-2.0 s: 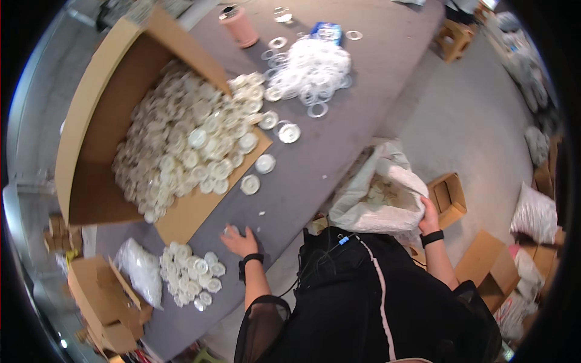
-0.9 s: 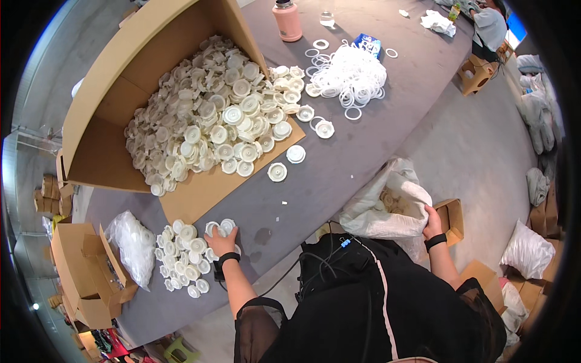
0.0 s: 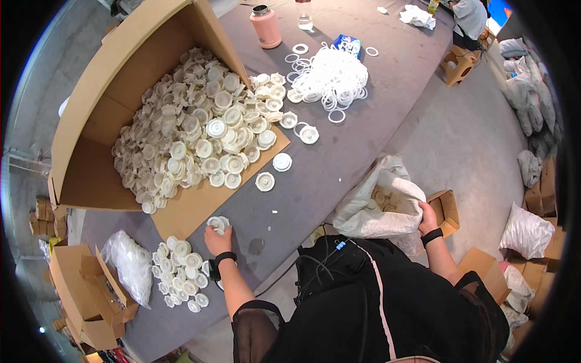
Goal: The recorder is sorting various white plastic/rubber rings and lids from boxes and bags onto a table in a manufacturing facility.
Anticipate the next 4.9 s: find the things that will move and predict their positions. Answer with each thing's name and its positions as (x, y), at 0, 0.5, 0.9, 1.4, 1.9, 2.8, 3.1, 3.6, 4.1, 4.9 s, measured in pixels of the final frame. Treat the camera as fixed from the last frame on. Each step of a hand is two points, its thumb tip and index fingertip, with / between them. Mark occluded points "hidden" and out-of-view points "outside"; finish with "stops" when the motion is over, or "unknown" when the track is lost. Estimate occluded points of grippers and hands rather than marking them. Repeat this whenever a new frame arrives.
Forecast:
white woven sack: (379, 203) (381, 202) (381, 203) (382, 201) (385, 201) (392, 199) (389, 199) (385, 200) stops
handful of white lids: (218, 224) (210, 225) (244, 200) (248, 197) (254, 204) (249, 210) (249, 226) (254, 227) (237, 225) (235, 222)
white plastic lid: hidden hidden hidden hidden hidden (235, 194) (241, 211) (249, 208) (237, 200) (237, 200)
left hand: (226, 228)/(214, 228) (223, 223)/(210, 224) (257, 206)/(241, 201) (257, 205)/(245, 198) (265, 208)/(251, 195) (244, 196)/(237, 194) (241, 215)/(239, 214) (244, 216)/(243, 210) (219, 221)/(228, 210) (215, 219)/(227, 213)
right hand: (420, 202)/(414, 199) (421, 204)/(416, 201) (420, 204)/(416, 203) (419, 205)/(415, 203) (421, 208)/(417, 205) (423, 215)/(420, 212) (423, 211)/(419, 208) stops

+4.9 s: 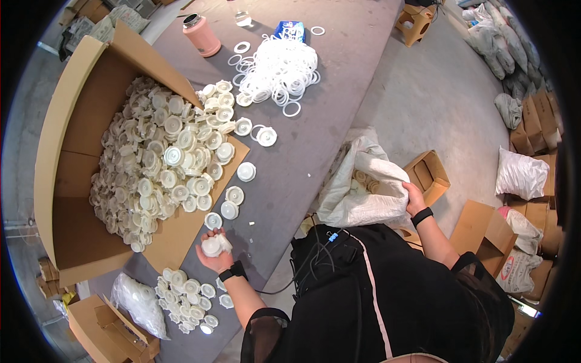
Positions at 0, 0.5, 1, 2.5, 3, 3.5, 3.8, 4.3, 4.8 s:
cream plastic lid: (234, 195) (234, 195) (234, 195) (234, 195) (234, 195) (234, 195) (234, 195) (234, 194) (232, 209)
handful of white lids: (215, 245) (235, 254) (245, 239) (234, 231) (240, 234) (246, 237) (299, 216) hidden hidden
white plastic lid: (230, 210) (230, 210) (230, 210) (234, 228) hidden hidden hidden hidden hidden
white plastic lid: (213, 221) (213, 221) (213, 221) (213, 221) (215, 219) (244, 217) (303, 193) hidden hidden
left hand: (197, 246)/(206, 238) (242, 240)/(228, 244) (243, 242)/(239, 237) (243, 225)/(222, 225) (223, 224)/(214, 222) (232, 225)/(235, 227) (298, 197)/(297, 199) (249, 196)/(237, 195) (228, 213)/(229, 211)

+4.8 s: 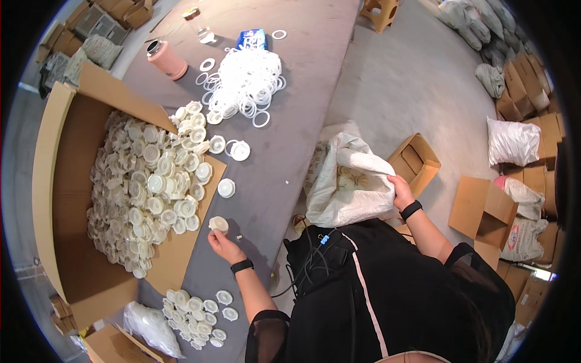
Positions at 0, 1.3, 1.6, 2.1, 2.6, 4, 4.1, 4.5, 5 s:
cream plastic lid: (219, 225) (215, 190) stops
handful of white lids: hidden (227, 289) (210, 306) (220, 335) (217, 340) (229, 305) (230, 300) (312, 211) hidden
left hand: (216, 230)/(216, 227) (233, 287)/(219, 286) (215, 300)/(204, 306) (221, 331)/(211, 339) (222, 335)/(212, 341) (241, 306)/(224, 303) (242, 303)/(224, 299) (319, 229)/(315, 208) (324, 192)/(319, 184)
right hand: (388, 176)/(384, 174) (375, 167)/(371, 166) (376, 168)/(371, 167) (374, 164)/(370, 164) (367, 165)/(363, 166) (368, 165)/(365, 165) (368, 166)/(365, 166) (372, 175)/(370, 172) (389, 176)/(385, 174)

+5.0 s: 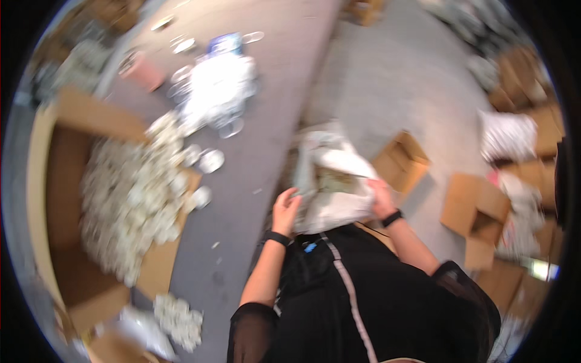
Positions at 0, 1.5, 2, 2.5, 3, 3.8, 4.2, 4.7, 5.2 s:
white woven sack: (332, 181) (323, 190) (328, 183) (334, 181) (328, 193) (331, 194) (329, 198) (326, 196) (324, 187)
handful of white lids: (180, 313) (181, 295) (216, 247) hidden hidden hidden hidden hidden hidden
handful of white lids: hidden hidden hidden (187, 294) (174, 299) (173, 311) (177, 312) (188, 300) (240, 242)
left hand: (297, 198)/(293, 190) (175, 295)/(168, 295) (199, 260)/(203, 240) (286, 204)/(281, 197) (189, 283)/(173, 282) (189, 307)/(176, 301) (202, 306)/(187, 300) (206, 294)/(191, 289) (256, 241)/(241, 225)
right hand: (367, 180)/(363, 177) (361, 180)/(356, 178) (357, 184)/(353, 180) (374, 179)/(368, 176) (369, 179)/(363, 177) (364, 187)/(359, 185) (360, 185)/(355, 183) (362, 187)/(358, 184) (359, 192)/(356, 187)

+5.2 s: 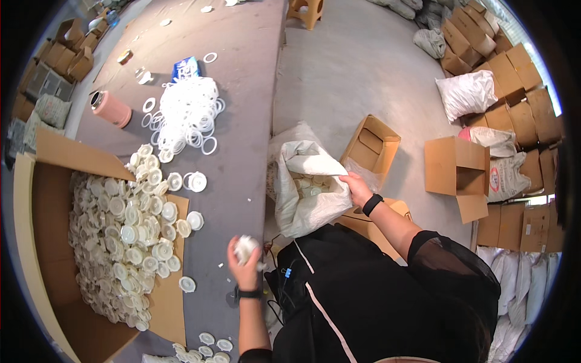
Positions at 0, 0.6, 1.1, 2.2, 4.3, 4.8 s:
handful of white lids: hidden (210, 351) (208, 362) (221, 355) (210, 298) (221, 261)
left hand: (258, 251)/(239, 239) (205, 302)/(194, 303) (204, 339)/(196, 342) (228, 348)/(221, 348) (220, 297)/(201, 292) (218, 255)/(207, 250)
right hand: (341, 177)/(337, 174) (351, 172)/(345, 171) (339, 166)/(334, 167) (328, 163)/(323, 167) (325, 178)/(322, 177) (334, 184)/(329, 181)

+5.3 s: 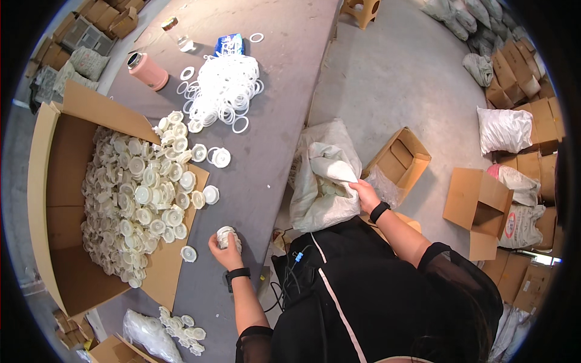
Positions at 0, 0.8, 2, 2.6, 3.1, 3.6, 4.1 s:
handful of white lids: (228, 240) (218, 246) (216, 249) (216, 249) (216, 249) (212, 260) (243, 252)
white plastic lid: hidden hidden (235, 259) (235, 259) (235, 259) (235, 259) (238, 245)
white plastic lid: hidden hidden (218, 261) (209, 266) (217, 275) (217, 278) (242, 269)
left hand: (229, 234)/(216, 234) (209, 242)/(208, 232) (214, 262)/(208, 260) (218, 275)/(213, 271) (205, 259)/(203, 263) (207, 260)/(211, 260) (242, 257)/(235, 252)

